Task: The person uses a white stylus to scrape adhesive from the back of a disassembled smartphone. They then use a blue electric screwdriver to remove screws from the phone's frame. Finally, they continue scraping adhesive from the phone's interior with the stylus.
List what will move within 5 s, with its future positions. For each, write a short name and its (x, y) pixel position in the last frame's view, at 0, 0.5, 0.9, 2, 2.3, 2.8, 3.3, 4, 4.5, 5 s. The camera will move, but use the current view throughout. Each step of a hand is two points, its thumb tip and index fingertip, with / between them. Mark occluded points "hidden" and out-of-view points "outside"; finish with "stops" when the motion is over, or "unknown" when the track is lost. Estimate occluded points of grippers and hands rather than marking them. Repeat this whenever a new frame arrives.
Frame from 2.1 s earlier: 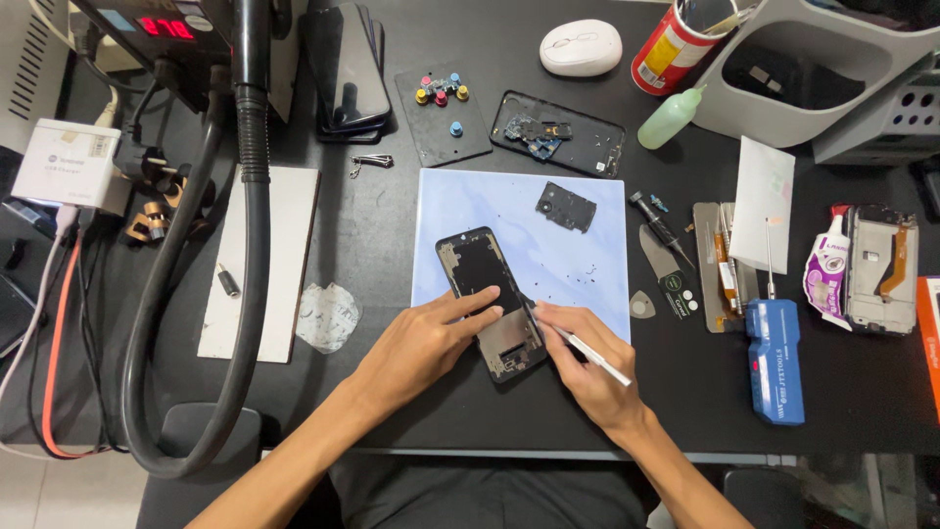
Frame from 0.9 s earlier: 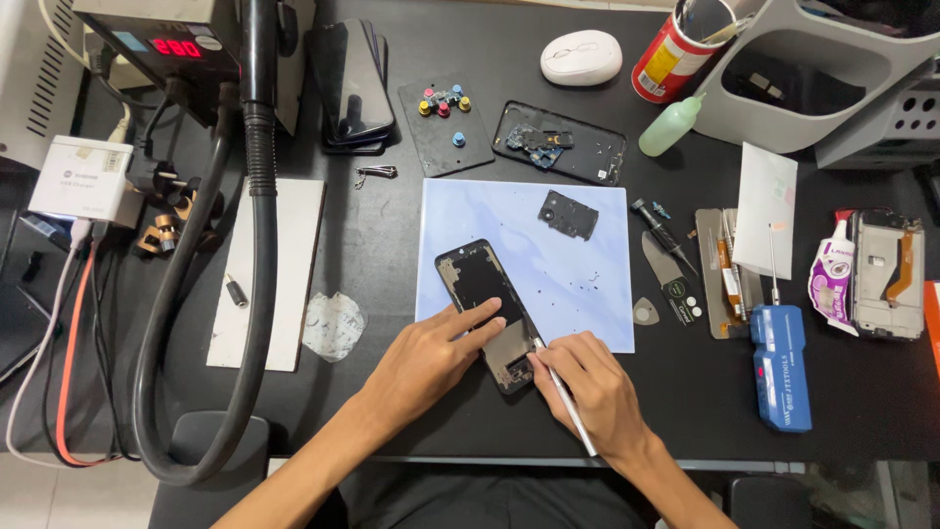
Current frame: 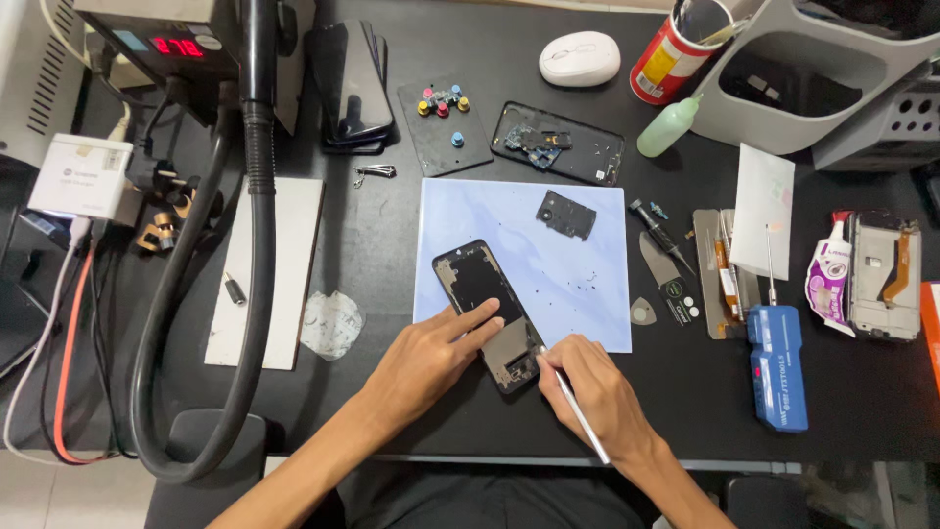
white stylus-like scraper tool: (571, 401) (571, 394) (577, 406) (572, 407) (571, 405) (565, 396) (556, 383) (567, 389) (557, 377) (551, 368)
right hand: (541, 363)/(552, 363) (545, 364)/(554, 359) (551, 378)/(572, 372) (546, 376)/(555, 366) (546, 379)/(554, 364) (542, 369)/(549, 359) (535, 359)/(540, 348) (543, 366)/(550, 355) (534, 353)/(541, 342) (528, 341)/(533, 331)

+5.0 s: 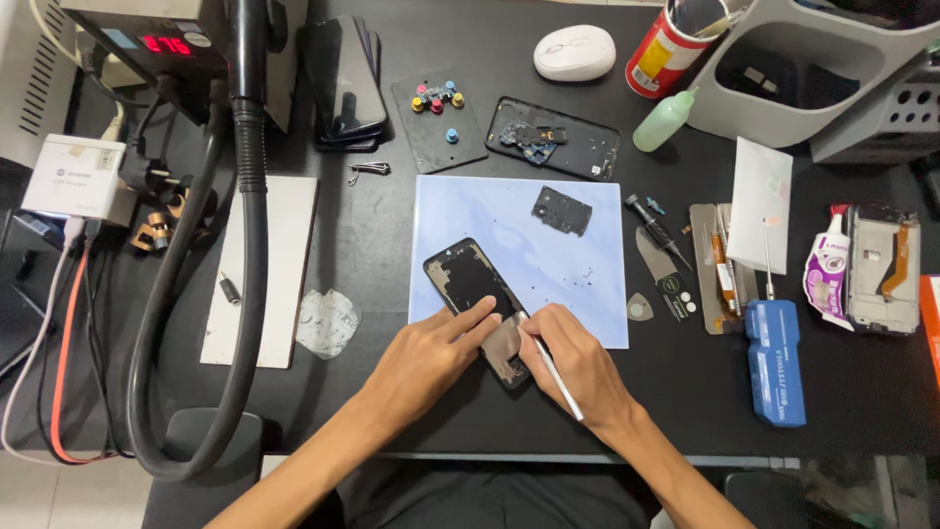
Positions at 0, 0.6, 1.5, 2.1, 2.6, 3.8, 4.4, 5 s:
white stylus-like scraper tool: (548, 363) (558, 359) (576, 416) (569, 405) (566, 401) (570, 407) (565, 395) (573, 411)
black disassembled smartphone frame: (483, 314) (489, 310) (492, 341) stops
left hand: (471, 354)/(489, 318) (468, 331)/(488, 285) (467, 363)/(499, 320) stops
right hand: (525, 337)/(530, 327) (532, 331)/(538, 324) (549, 386)/(559, 379) (545, 380)/(554, 372) (544, 377)/(550, 366) (544, 379)/(553, 371) (544, 372)/(552, 363) (544, 379)/(554, 373)

